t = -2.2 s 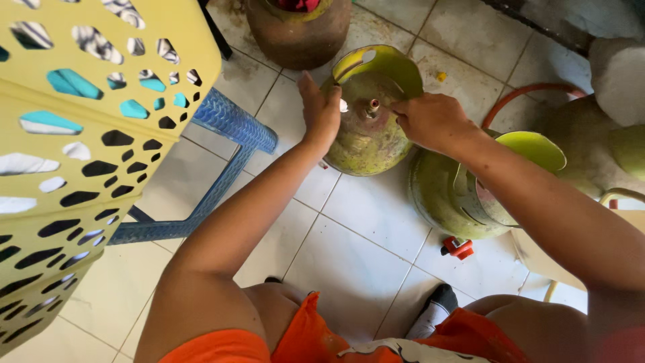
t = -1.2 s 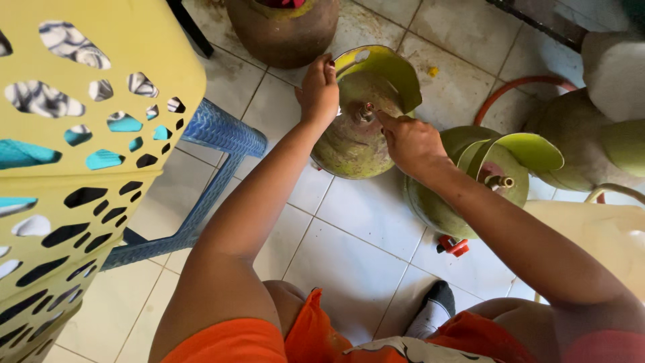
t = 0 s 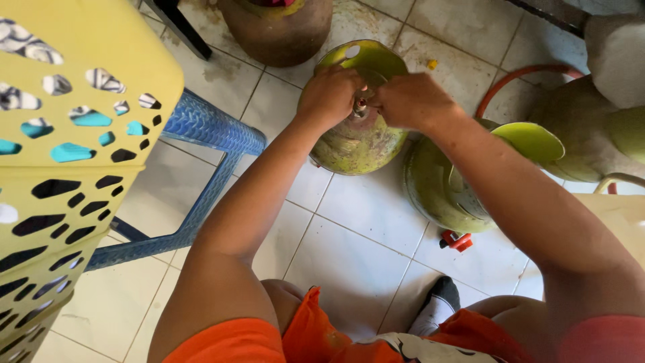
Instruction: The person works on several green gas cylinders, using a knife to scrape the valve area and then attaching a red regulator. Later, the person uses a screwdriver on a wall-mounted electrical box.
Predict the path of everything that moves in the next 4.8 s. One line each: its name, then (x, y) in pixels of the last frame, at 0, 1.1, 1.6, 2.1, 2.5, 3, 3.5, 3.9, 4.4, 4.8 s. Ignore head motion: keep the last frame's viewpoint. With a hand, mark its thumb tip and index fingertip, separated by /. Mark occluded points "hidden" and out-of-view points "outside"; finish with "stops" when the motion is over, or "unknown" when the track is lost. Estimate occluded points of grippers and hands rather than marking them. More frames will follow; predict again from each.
black-handled scissors: (375, 106) (388, 105) (379, 99) (379, 114) (375, 119) (536, 143) (510, 169) (515, 172) stops
left hand: (353, 93)/(362, 90) (356, 101)/(356, 99) (355, 84)/(357, 76) (370, 85)/(372, 88) (359, 66)/(366, 61) (487, 135)/(491, 129) (459, 123)/(465, 116) (433, 91)/(441, 85) (391, 47)/(400, 43) (365, 44)/(372, 42)
right hand: (386, 108)/(370, 112) (385, 113)/(378, 102) (381, 104)/(372, 90) (371, 114)/(370, 88) (369, 123)/(374, 100) (515, 153)/(526, 135) (495, 169)/(504, 168) (499, 171)/(496, 168) (499, 173)/(499, 169) (500, 175)/(501, 170)

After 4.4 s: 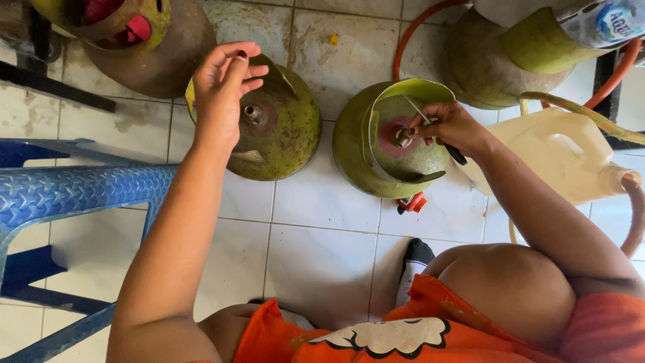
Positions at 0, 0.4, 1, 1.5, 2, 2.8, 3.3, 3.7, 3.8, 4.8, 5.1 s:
black-handled scissors: (433, 128) (429, 128) (433, 130) (438, 131) (448, 119) (422, 146) (294, 118) (272, 108) (273, 115) (291, 117) (291, 117)
left hand: (242, 57)/(251, 50) (217, 63)/(226, 58) (234, 62)/(245, 59) (202, 76)/(212, 72) (193, 74)/(172, 63) (265, 170)/(259, 168) (258, 173)/(253, 176) (225, 121)/(215, 118) (237, 101)/(226, 99) (239, 104)/(240, 98) (238, 107)/(234, 104)
right hand: (416, 133)/(414, 130) (416, 135)/(416, 130) (411, 130)/(415, 128) (415, 130)/(412, 127) (429, 121)/(427, 117) (419, 141)/(406, 126) (313, 127)/(293, 103) (270, 107)/(259, 78) (269, 105)/(259, 85) (241, 116)/(234, 107) (238, 107)/(229, 99)

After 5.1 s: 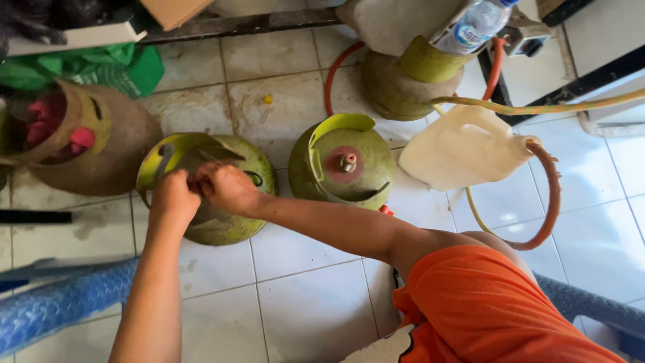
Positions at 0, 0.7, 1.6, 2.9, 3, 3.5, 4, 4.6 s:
scuffed green gas cylinder: (210, 190) (210, 190) (213, 188) (199, 124) stops
left hand: (196, 179)/(192, 178) (206, 180)/(202, 175) (207, 167)/(195, 162) (199, 115)/(166, 79) (245, 126)/(224, 90) (267, 145)/(253, 120) (311, 166)/(300, 138) (298, 149)/(296, 123)
right hand: (194, 180)/(184, 174) (192, 184)/(189, 178) (210, 183)/(207, 154) (344, 147)/(344, 142) (350, 150)/(348, 151) (353, 155)/(348, 154) (360, 165)/(351, 156) (397, 232)/(378, 213)

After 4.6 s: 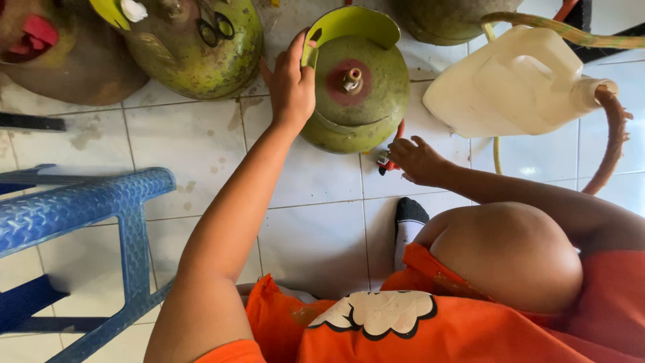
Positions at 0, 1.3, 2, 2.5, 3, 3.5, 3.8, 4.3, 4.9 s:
green gas cylinder with red-ringed valve: (351, 86) (341, 87) (341, 87) (341, 87) (333, 75) (325, 75) (314, 58) stops
red gas regulator with hose: (391, 159) (401, 78) (372, 61) (355, 58) (357, 42) (363, 42) (355, 49) (350, 37) (345, 21)
left hand: (305, 69)/(304, 34) (306, 88)/(290, 55) (318, 83)/(300, 49) (316, 77)/(299, 42) (304, 58)/(295, 22) (308, 56)/(298, 20) (307, 62)/(296, 25) (306, 32)/outside (385, 8)/outside
right hand: (405, 176)/(388, 153) (407, 107)/(400, 53) (370, 73)/(377, 39) (352, 75)/(355, 33) (356, 58)/(355, 15) (361, 59)/(364, 20) (357, 75)/(356, 28) (347, 61)/(360, 9) outside

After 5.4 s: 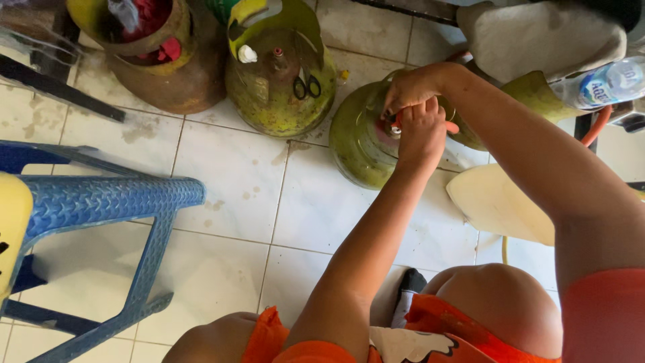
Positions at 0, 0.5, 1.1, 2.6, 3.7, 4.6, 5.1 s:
left hand: (440, 124)/(435, 116) (440, 123)/(434, 113) (444, 114)/(439, 104) (410, 113)/(415, 86) (357, 123)/(354, 92) (378, 118)/(377, 124) (377, 120)/(375, 127)
right hand: (387, 118)/(381, 121) (390, 122)/(386, 124) (391, 123)/(398, 115) (442, 96)/(438, 81) (405, 141)/(391, 107) (402, 141)/(420, 97) (434, 123)/(433, 93)

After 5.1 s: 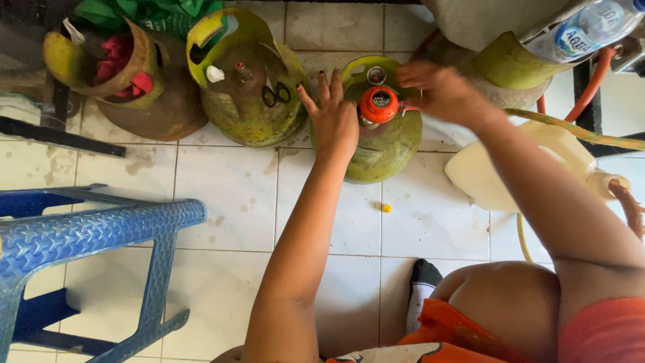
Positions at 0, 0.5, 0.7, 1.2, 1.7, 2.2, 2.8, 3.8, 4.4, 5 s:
green gas cylinder with red-ringed valve: (370, 122) (370, 122) (370, 122) (370, 122) (370, 122) (370, 122) (370, 122) (369, 118) (376, 59) (371, 54)
red gas regulator with hose: (379, 104) (378, 106) (378, 107) (378, 106) (383, 106) (382, 104) (388, 100) (376, 103) (387, 19) (387, 19)
left hand: (350, 113)/(350, 120) (360, 121)/(371, 76) (357, 124)/(371, 77) (348, 115)/(355, 99) (308, 113)/(311, 99) (319, 121)/(315, 106) (326, 143)/(311, 134) (334, 153)/(344, 169) (356, 92)/(376, 101) (402, 94)/(392, 55)
right hand: (408, 106)/(402, 75) (422, 121)/(425, 114) (421, 123)/(425, 118) (435, 98)/(434, 89) (354, 121)/(356, 105) (356, 121)/(358, 108) (357, 124)/(350, 103) (365, 135)/(357, 104) (398, 108)/(396, 75) (407, 23)/outside

